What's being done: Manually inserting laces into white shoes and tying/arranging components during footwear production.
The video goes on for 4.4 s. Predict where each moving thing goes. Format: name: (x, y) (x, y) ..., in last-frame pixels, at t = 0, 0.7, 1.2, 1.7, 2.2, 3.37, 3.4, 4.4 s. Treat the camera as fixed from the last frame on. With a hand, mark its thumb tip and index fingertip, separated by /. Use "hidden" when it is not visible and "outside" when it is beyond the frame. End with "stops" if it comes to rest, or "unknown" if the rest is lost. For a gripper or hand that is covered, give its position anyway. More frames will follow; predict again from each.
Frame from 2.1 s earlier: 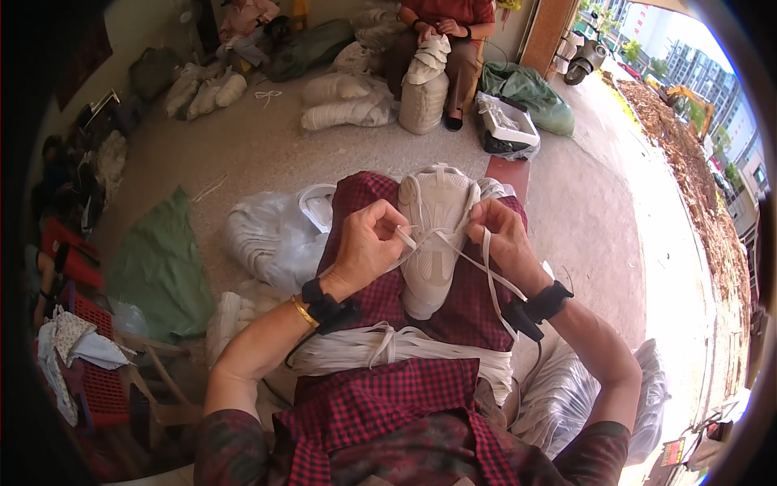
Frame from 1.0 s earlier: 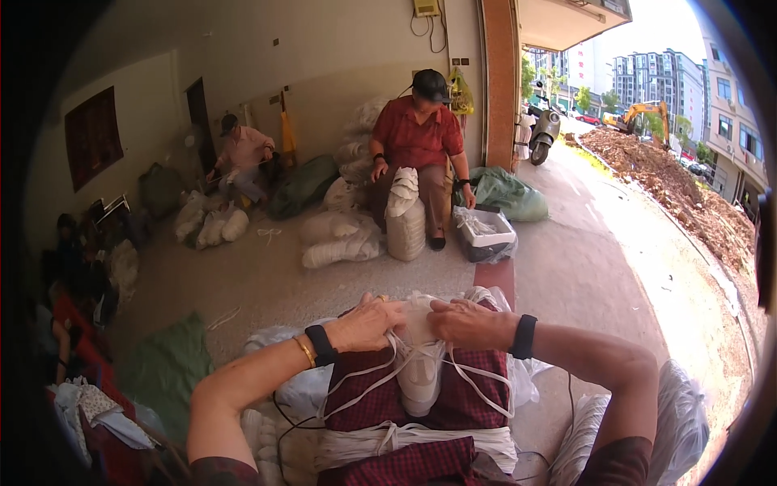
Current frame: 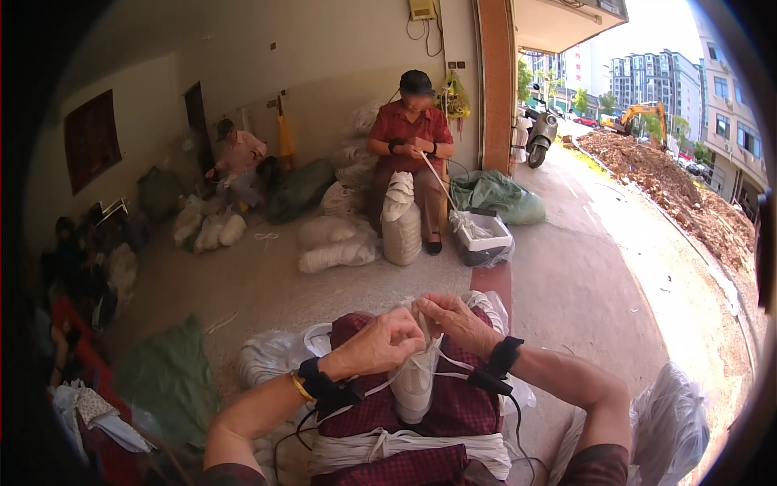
white shoelace: (416, 361) (406, 354) (415, 343) stops
left hand: (421, 344)/(416, 342) (386, 280)/(403, 296) (228, 279)/(239, 278) (337, 331)/(338, 323) (371, 342)/(378, 334) (386, 360)/(385, 346) (386, 360)/(385, 347) (379, 338)/(369, 348)
right hand: (421, 300)/(415, 318) (401, 334)/(402, 334) (550, 243)/(537, 249) (494, 305)/(492, 298) (434, 355)/(431, 351) (436, 324)/(440, 325) (433, 319)/(437, 321) (447, 329)/(440, 323)

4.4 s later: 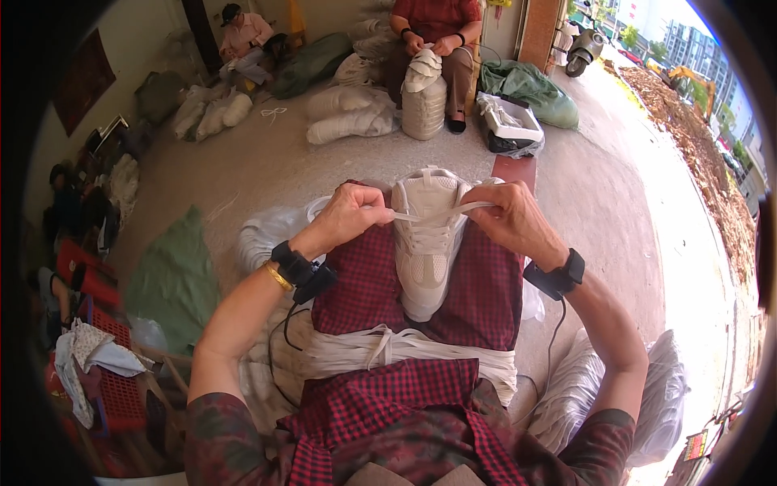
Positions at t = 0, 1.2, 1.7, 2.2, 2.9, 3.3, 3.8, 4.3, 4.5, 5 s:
white shoelace: (429, 221) (426, 221) (411, 240) (427, 226) (426, 228) (431, 228) (434, 230) stops
left hand: (391, 212)/(377, 224) (138, 183)/(139, 173) (75, 206)/(72, 189) (295, 163)/(301, 155) (397, 224)/(399, 217) (401, 220)/(403, 213) (408, 220)/(405, 214) (408, 225)/(414, 213) (409, 215)/(415, 206) (412, 224)/(411, 210)
right hand: (474, 212)/(466, 203) (689, 154)/(687, 143) (751, 202)/(754, 188) (478, 216)/(478, 214) (458, 228)/(461, 224) (466, 228)/(462, 210) (482, 216)/(468, 215) (457, 199)/(461, 200) (454, 180)/(453, 194) (446, 200)/(449, 202)

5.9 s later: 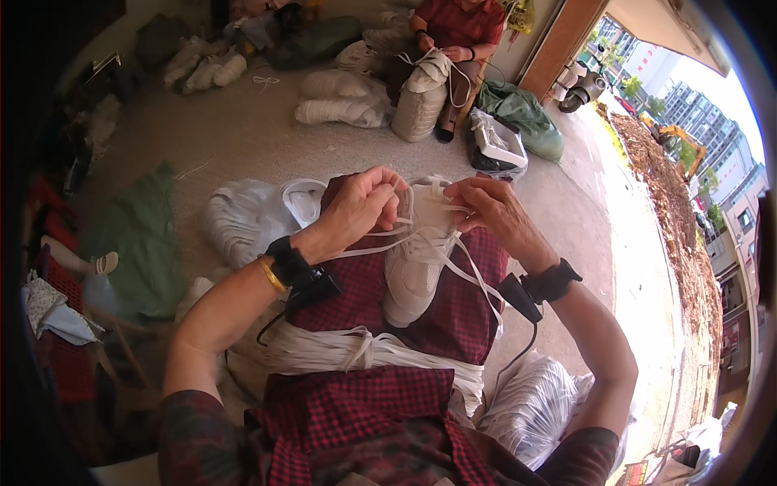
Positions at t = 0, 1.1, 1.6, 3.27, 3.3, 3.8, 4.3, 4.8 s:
left hand: (393, 183)/(402, 193) (406, 216)/(414, 223) (407, 216)/(416, 222) (407, 216)/(416, 221) (405, 216)/(414, 221) (400, 208)/(415, 211) (395, 213)/(410, 214) (402, 226)/(411, 228)
right hand: (461, 194)/(450, 198) (465, 221)/(461, 221) (459, 220)/(457, 222) (441, 216)/(442, 215) (439, 216)/(440, 214) (444, 193)/(458, 188) (433, 215)/(432, 207) (332, 133)/(335, 139)

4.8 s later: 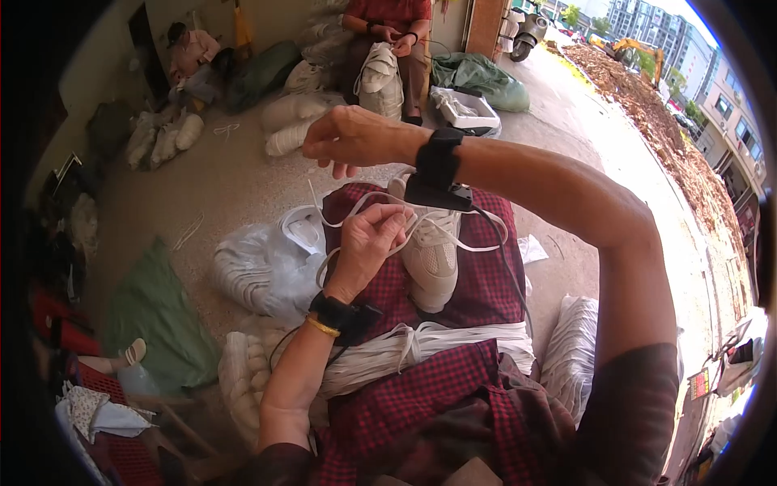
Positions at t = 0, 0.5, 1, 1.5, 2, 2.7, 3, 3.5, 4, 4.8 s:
white shoelace: (422, 220) (429, 233) (426, 243) (429, 240) (428, 236) (419, 217) (424, 218) (428, 218) (427, 215) (427, 211)
left hand: (403, 218)/(412, 217) (410, 215)/(410, 210) (408, 214)/(414, 200) (411, 211)/(413, 196) (415, 212)/(413, 199) (377, 221)/(377, 211) (389, 234)/(386, 215) (398, 236)/(400, 224) (395, 223)/(396, 214) (310, 191)/(305, 195)
right hand: (309, 153)/(314, 158) (437, 191)/(428, 178) (434, 209)/(424, 169) (448, 204)/(437, 165) (438, 206)/(421, 175) (567, 141)/(562, 136) (565, 199)/(564, 188) (463, 192)/(473, 207) (472, 172)/(475, 198) (476, 194)/(452, 181)

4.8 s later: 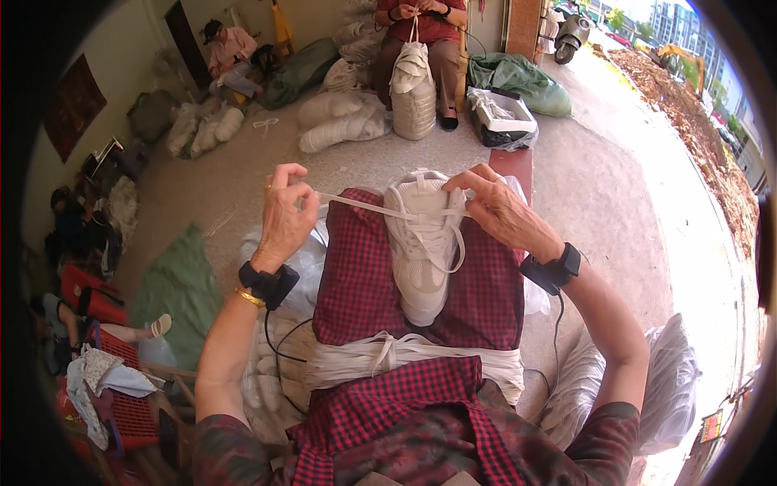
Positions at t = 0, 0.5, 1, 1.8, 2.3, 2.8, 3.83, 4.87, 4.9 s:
white shoelace: (425, 220) (415, 218) (405, 223) (414, 221) (408, 225) (403, 224) (409, 224) stops
left hand: (313, 197)/(309, 200) (247, 198)/(245, 203) (360, 213)/(355, 201) (406, 237)/(392, 198) (403, 241)/(386, 200) (397, 238)/(381, 202) stops
right hand: (477, 204)/(451, 189) (474, 205)/(446, 191) (440, 232)/(435, 222) (451, 236)/(450, 229) (436, 257)/(428, 248) (438, 235)/(435, 215) (447, 238)/(443, 219) stops

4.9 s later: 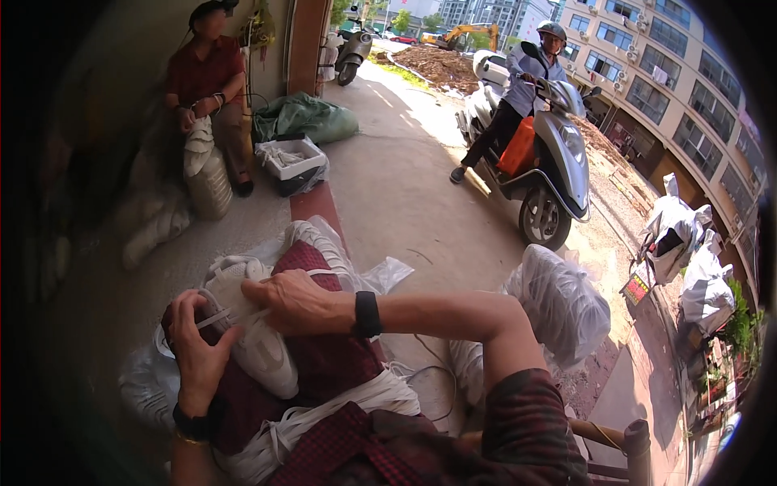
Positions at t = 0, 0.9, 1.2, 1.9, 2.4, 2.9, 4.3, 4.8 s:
white shoelace: (236, 317) (248, 314) (246, 311) (240, 302) (233, 302) (230, 300) (234, 310) (245, 295)
left hand: (232, 332)/(202, 303) (225, 316)/(219, 307) (221, 306)/(211, 302) (182, 315)/(177, 311) (217, 297)/(198, 277) (211, 303)/(193, 281) unknown
right hand: (274, 314)/(262, 295) (287, 305)/(281, 294) (285, 308)/(280, 293) (284, 290)/(285, 283) (250, 286)/(263, 283) (259, 290)/(269, 286) (424, 192)/(428, 188) (525, 159)/(522, 155)

